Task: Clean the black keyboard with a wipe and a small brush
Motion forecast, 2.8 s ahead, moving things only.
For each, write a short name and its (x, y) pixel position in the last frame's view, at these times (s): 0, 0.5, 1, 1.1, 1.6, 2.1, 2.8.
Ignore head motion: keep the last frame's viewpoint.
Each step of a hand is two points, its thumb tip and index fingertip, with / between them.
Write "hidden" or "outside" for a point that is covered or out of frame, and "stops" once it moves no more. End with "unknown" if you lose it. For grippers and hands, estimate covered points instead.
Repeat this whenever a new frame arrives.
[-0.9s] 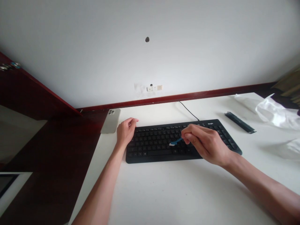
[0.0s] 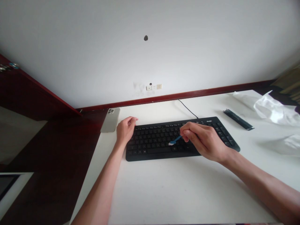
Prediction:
small blue brush: (176, 141) (182, 147) (172, 124) (170, 123) (170, 125) (179, 139) (178, 133)
right hand: (187, 132)/(184, 137) (188, 134)/(188, 141) (190, 127)/(184, 128) (187, 128)/(182, 127) (185, 128)/(183, 128) (190, 130)/(187, 133) (190, 128)/(186, 132)

